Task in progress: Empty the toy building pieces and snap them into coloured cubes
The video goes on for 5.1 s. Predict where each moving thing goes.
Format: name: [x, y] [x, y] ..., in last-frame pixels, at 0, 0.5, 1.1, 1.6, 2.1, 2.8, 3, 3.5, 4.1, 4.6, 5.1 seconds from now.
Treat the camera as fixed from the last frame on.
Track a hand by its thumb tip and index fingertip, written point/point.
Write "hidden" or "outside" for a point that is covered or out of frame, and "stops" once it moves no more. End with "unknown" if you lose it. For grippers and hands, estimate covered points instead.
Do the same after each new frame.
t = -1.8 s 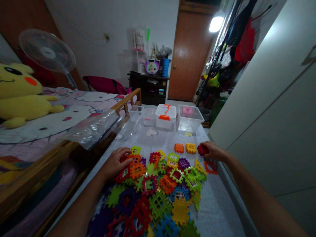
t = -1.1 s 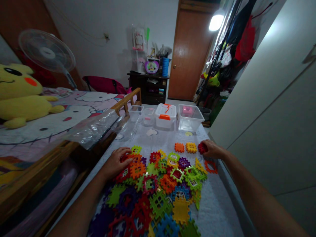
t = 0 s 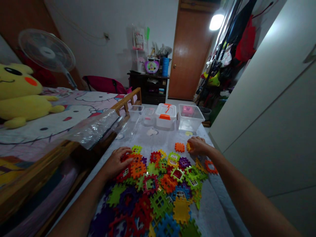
green window tile: [173, 159] [173, 159] [172, 159] [182, 161] [177, 172] [178, 170] [177, 171] [176, 170] [177, 165] [167, 145] [167, 145]
right hand: [191, 153]/[188, 146] [182, 152]/[177, 141] [174, 162]/[173, 159] [186, 158]/[181, 155] [195, 174]/[188, 161] [178, 177]/[177, 166] [176, 178]/[174, 167] [173, 176]/[173, 165] [174, 170]/[174, 159] [167, 150]/[167, 142] [168, 150]/[167, 143]

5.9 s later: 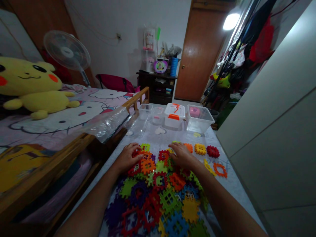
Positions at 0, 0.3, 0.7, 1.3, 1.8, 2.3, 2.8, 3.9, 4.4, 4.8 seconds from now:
red square tile: [164, 156] [164, 156] [164, 156] [164, 155] [182, 168] [174, 171] [174, 171] [174, 171] [174, 171] [178, 165]
right hand: [172, 153]/[168, 147] [168, 158]/[164, 158] [175, 159]/[169, 154] [169, 153]/[164, 148] [183, 161]/[181, 157] [186, 172]/[184, 165] [193, 168]/[189, 165] [187, 177]/[175, 165] [191, 168]/[186, 168] [186, 165]/[184, 166]

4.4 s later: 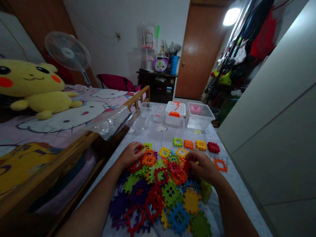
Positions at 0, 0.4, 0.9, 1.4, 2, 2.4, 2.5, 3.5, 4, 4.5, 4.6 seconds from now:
red square tile: [174, 167] [179, 161] [181, 159] [177, 160] [178, 158] [179, 165] [178, 166] [176, 167] [182, 161] [180, 168] [180, 168]
right hand: [192, 163]/[187, 163] [187, 160]/[185, 161] [187, 161]/[185, 160] [181, 162]/[180, 162] [181, 158]/[178, 161] [186, 169]/[177, 162] [187, 171]/[177, 162] [181, 175]/[175, 164] [182, 168]/[178, 155] [182, 176]/[177, 163] [183, 177]/[177, 163]

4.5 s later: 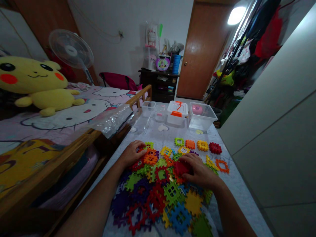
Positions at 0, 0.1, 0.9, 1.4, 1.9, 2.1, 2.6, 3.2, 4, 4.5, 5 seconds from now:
red square tile: [182, 168] [182, 168] [186, 163] [184, 163] [185, 163] [185, 163] [203, 147] [214, 146] [213, 146] [216, 146] [216, 146]
purple window tile: [195, 154] [195, 154] [195, 154] [195, 154] [195, 154] [195, 154] [195, 154] [195, 154] [195, 154] [195, 154] [200, 159]
right hand: [184, 176]/[179, 162] [184, 177]/[179, 163] [186, 170]/[184, 155] [186, 171]/[180, 156] [187, 171]/[181, 159] [186, 172]/[181, 159] [203, 154]/[198, 142] [217, 151]/[212, 141] [216, 153]/[210, 143] [198, 159]/[194, 151] [200, 158]/[199, 155]

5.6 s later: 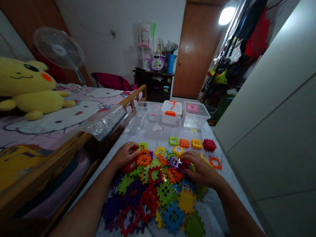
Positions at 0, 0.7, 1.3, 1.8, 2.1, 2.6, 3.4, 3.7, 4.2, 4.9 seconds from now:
purple window tile: [174, 162] [174, 162] [169, 160] [169, 158] [169, 159] [169, 158] [162, 141] stops
right hand: [187, 171]/[180, 163] [187, 172]/[182, 170] [177, 163]/[180, 162] [168, 166]/[172, 157] [167, 166]/[170, 156] [168, 161]/[170, 147] [164, 141]/[162, 129] [165, 140]/[164, 132] [162, 144]/[160, 135] [187, 155]/[184, 148]

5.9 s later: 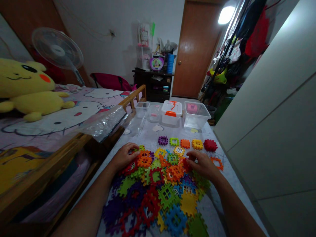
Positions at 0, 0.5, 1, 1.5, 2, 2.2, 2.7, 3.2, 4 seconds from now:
yellow window tile: [179, 151] [179, 151] [178, 152] [181, 152] [180, 158] [180, 158] [182, 159] stops
yellow window tile: [160, 153] [160, 153] [160, 153] [160, 153] [160, 153] [160, 153] [159, 152] [184, 157] [186, 156]
left hand: [140, 152]/[140, 151] [141, 152]/[140, 151] [140, 152]/[140, 151] [141, 152]/[140, 151] [135, 144]/[137, 146] [136, 144]/[139, 146] [138, 146]/[139, 146] [140, 150]/[140, 148] [141, 150]/[141, 149]
right hand: [188, 161]/[186, 158] [194, 162]/[188, 159] [182, 159]/[179, 159] [186, 154]/[182, 152] [185, 156]/[181, 153] [174, 153]/[170, 153] [162, 151]/[159, 148] [189, 156]/[187, 155] [187, 159]/[188, 156]

